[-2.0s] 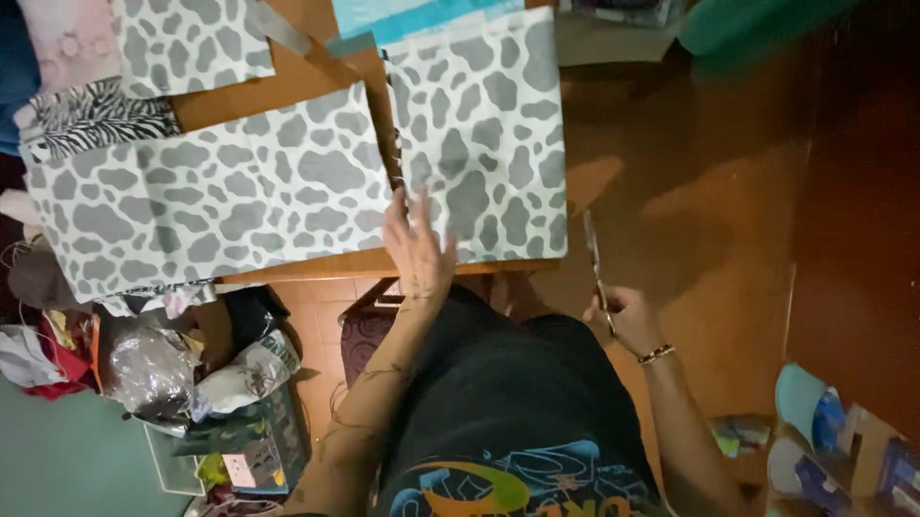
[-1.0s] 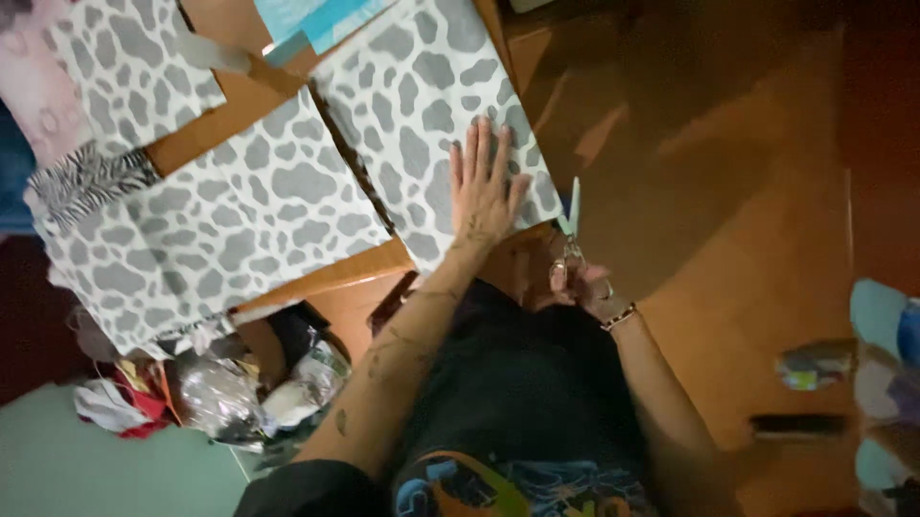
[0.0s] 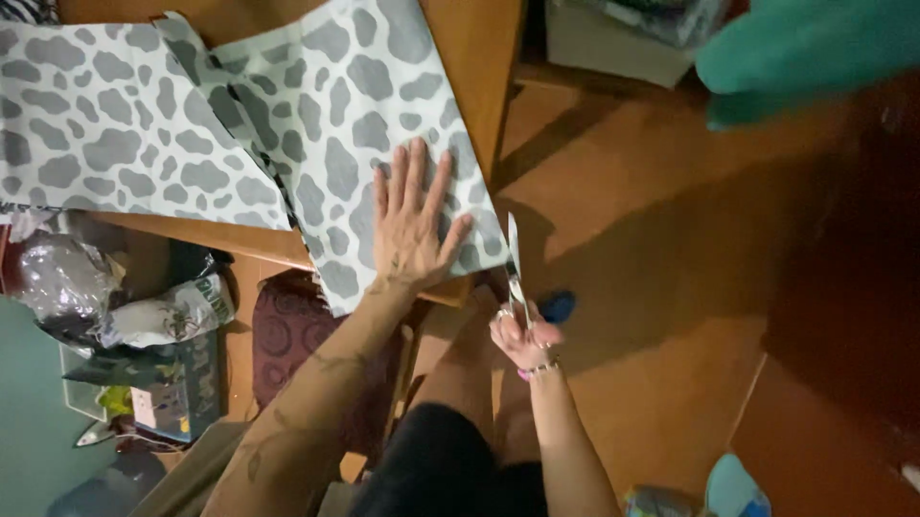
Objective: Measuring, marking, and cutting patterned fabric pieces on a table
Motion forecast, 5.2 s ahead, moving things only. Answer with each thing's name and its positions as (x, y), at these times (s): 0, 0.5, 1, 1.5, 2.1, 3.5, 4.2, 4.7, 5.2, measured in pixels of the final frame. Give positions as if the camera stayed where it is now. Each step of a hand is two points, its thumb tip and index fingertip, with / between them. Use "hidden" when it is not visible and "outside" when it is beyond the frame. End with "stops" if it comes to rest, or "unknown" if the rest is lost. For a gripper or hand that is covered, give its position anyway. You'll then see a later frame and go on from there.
metal scissors: (515, 279) (522, 252) (527, 237) (522, 208) (536, 195) (536, 145) (528, 121) (537, 106) (542, 98)
small cow-print fabric piece: (367, 144) (370, 140) (396, 144) (394, 155) (411, 156) (417, 166) (418, 154) (437, 173) (442, 183)
left hand: (476, 214)/(451, 152) (479, 207)/(454, 143) (492, 223)/(466, 159) (488, 226)/(460, 161) (417, 187)/(370, 135) (434, 211)/(379, 154) (410, 109)/(341, 61) (430, 138)/(361, 90) (442, 157)/(369, 106)
right hand: (550, 327)/(519, 330) (564, 293)/(525, 296) (550, 284)/(511, 287) (544, 271)/(516, 256) (566, 239)/(516, 229) (605, 268)/(556, 261) (625, 274)/(577, 271) (634, 280)/(585, 281) (636, 282)/(587, 288)

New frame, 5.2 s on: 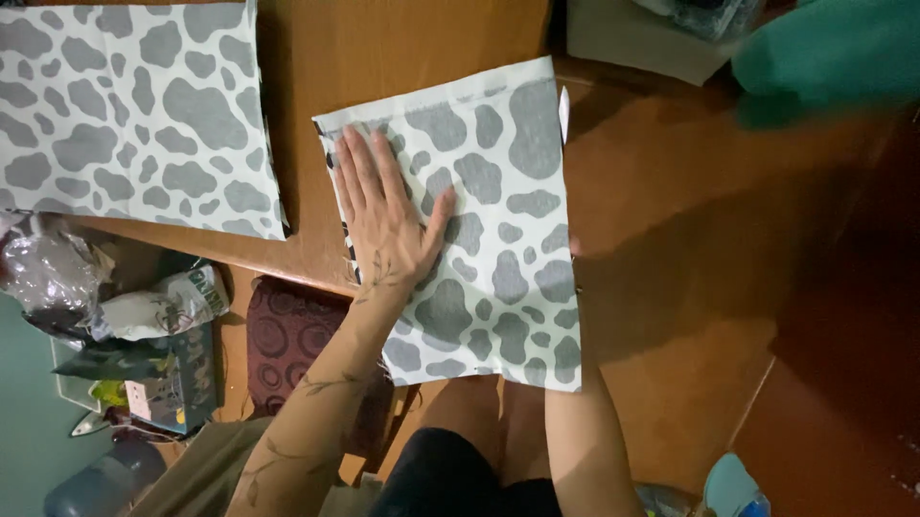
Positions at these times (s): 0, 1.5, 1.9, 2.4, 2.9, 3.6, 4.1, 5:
metal scissors: (565, 115) (703, 242) (679, 309) (644, 208) (729, 123) (594, 271) (600, 314) (592, 269)
small cow-print fabric piece: (457, 227) (432, 246) (377, 263) (382, 251) (423, 164) (403, 160) (457, 144) (482, 125)
left hand: (455, 188)/(373, 130) (448, 207)/(390, 124) (464, 254)/(498, 165) (487, 247)/(424, 180) (461, 149)/(365, 149) (400, 287)/(395, 281) (481, 271)/(491, 271) (523, 260)/(524, 257)
right hand: (663, 323)/(610, 329) (697, 289)/(637, 292) (616, 334)/(627, 333) (582, 273)/(608, 262) (674, 229)/(697, 224) (590, 337)/(612, 317) (630, 400)/(636, 356) (628, 340)/(644, 307)

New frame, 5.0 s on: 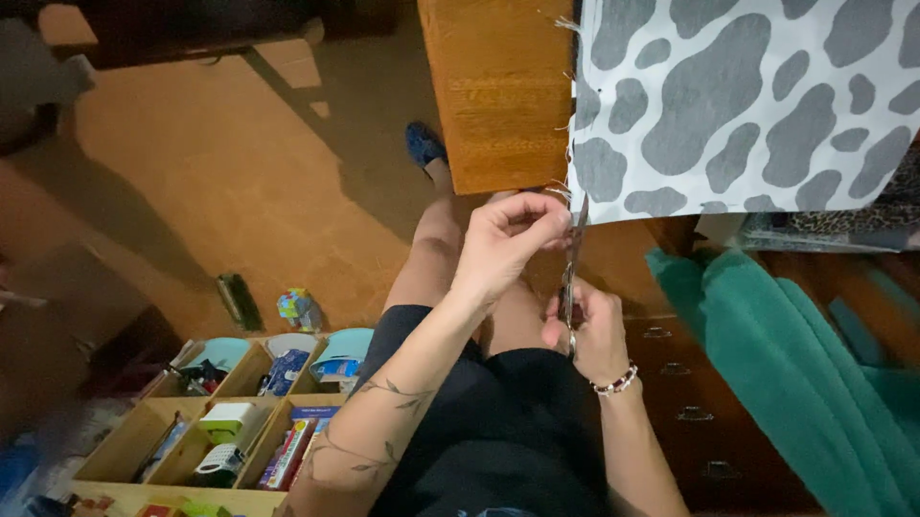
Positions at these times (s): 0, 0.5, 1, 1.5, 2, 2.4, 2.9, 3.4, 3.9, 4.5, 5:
metal scissors: (572, 270) (577, 255) (574, 260) (580, 251) (579, 249) (581, 240) (577, 243) (581, 221) (571, 218) (572, 209) (578, 200)
small cow-print fabric piece: (733, 101) (733, 104) (733, 105) (740, 111) (739, 106) (734, 104) (726, 111) (730, 109) (719, 102) (724, 80) (730, 75)
left hand: (568, 213)/(567, 209) (572, 209)/(573, 207) (570, 212)/(570, 212) (570, 228)/(570, 224) (573, 235)/(573, 230) (567, 243)/(568, 241) (562, 256)/(561, 257) (556, 267)/(557, 266) (548, 271)/(553, 271) (560, 281)/(554, 280) (552, 291)/(550, 289)
right hand: (538, 342)/(551, 320) (544, 326)/(554, 312) (532, 302)/(549, 317) (536, 311)/(564, 315) (533, 294)/(564, 313) (538, 303)/(567, 311) (533, 300)/(561, 313) (537, 289)/(570, 293) (531, 273)/(557, 292) (530, 262)/(556, 289) (534, 258)/(558, 281)

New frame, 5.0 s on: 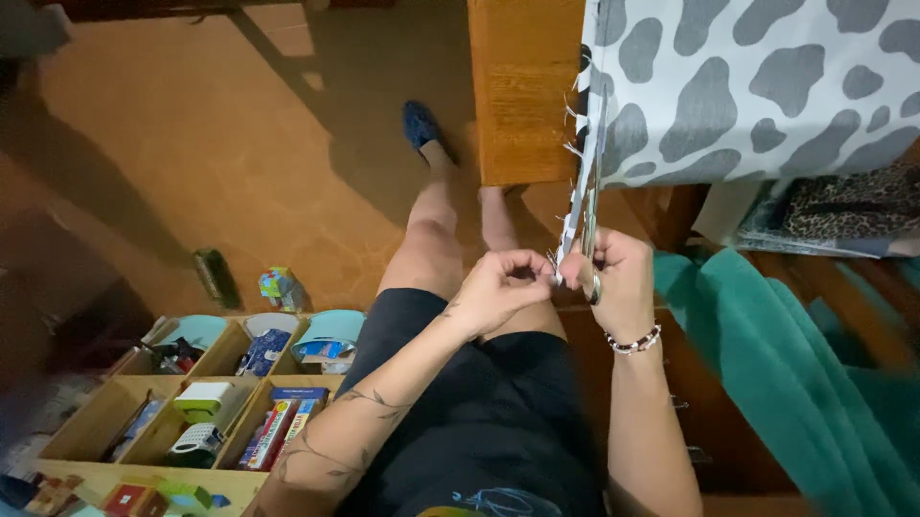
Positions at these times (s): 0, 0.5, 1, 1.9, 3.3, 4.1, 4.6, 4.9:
metal scissors: (594, 198) (597, 185) (592, 172) (587, 148) (577, 103) (569, 73) (572, 39) (572, 36)
small cow-print fabric piece: (747, 83) (754, 79) (750, 74) (745, 73) (745, 60) (742, 50) (747, 45) (748, 26)
thin frayed fabric strip: (578, 194) (582, 192) (580, 188) (574, 163) (564, 144) (566, 126) (559, 153) (557, 132)
left hand: (556, 285)/(554, 283) (554, 294)/(552, 288) (552, 301)/(549, 296) (553, 309)/(549, 304) (545, 314)/(543, 308) (550, 321)/(548, 312) (545, 320)/(544, 311) (544, 326)/(541, 317)
right hand: (547, 254)/(567, 277) (548, 250)/(569, 267) (546, 228)/(563, 260) (545, 209)/(558, 238) (533, 168)/(550, 202) (536, 126)/(543, 163) (538, 86)/(543, 121) (537, 70)/(547, 127)

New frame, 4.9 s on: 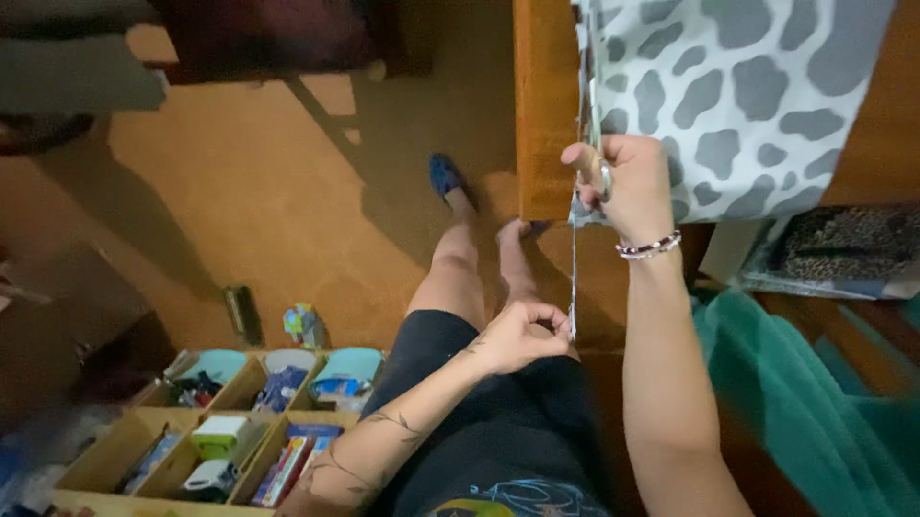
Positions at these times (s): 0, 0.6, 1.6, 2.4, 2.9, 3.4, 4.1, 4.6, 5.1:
metal scissors: (595, 108) (573, 99) (705, 91) (748, 201) (708, 223) (501, 171) (499, 146) (499, 151) (506, 129)
small cow-print fabric piece: (730, 101) (729, 109) (729, 109) (765, 150) outside outside outside (750, 10) (752, 7)
thin frayed fabric strip: (578, 180) (549, 192) outside outside outside hidden hidden hidden hidden
left hand: (571, 344)/(567, 337) (556, 344)/(540, 341) outside (794, 81)/(842, 32) outside (519, 67)/(512, 60) (520, 56)/(509, 60) stops
right hand: (568, 131)/(575, 173) (560, 142)/(570, 176) (674, 120)/(658, 179) (686, 232)/(648, 259) (649, 270)/(633, 287) (463, 226)/(471, 241) (448, 173)/(459, 197) (451, 176)/(462, 200) (452, 162)/(465, 200)

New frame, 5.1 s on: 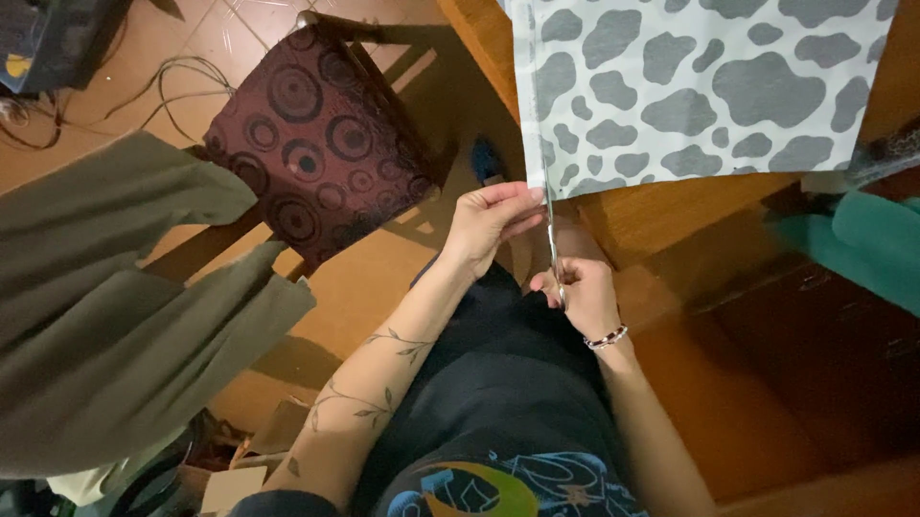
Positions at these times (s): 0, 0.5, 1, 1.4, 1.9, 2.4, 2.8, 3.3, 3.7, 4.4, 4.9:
metal scissors: (552, 234) (553, 217) (546, 216) (546, 215) (544, 207) (547, 194) (546, 190) (543, 187) (540, 158) (543, 163) (541, 133)
left hand: (542, 197)/(536, 191) (541, 200)/(538, 193) (538, 187)/(530, 185) (532, 145)/(531, 155) (535, 149)/(533, 156) (541, 164)/(539, 170) (539, 164)/(535, 167) (527, 108)/(524, 112) (535, 100)/(532, 110) (525, 46)/(526, 66) (517, 47)/(523, 55)
right hand: (526, 275)/(545, 292) (528, 248)/(544, 283) (521, 251)/(546, 284) (521, 254)/(541, 285) (519, 240)/(546, 279) (523, 238)/(541, 275) (517, 227)/(543, 266) (519, 231)/(549, 268) (517, 207)/(549, 237) (541, 223)/(553, 245) (517, 175)/(557, 213)

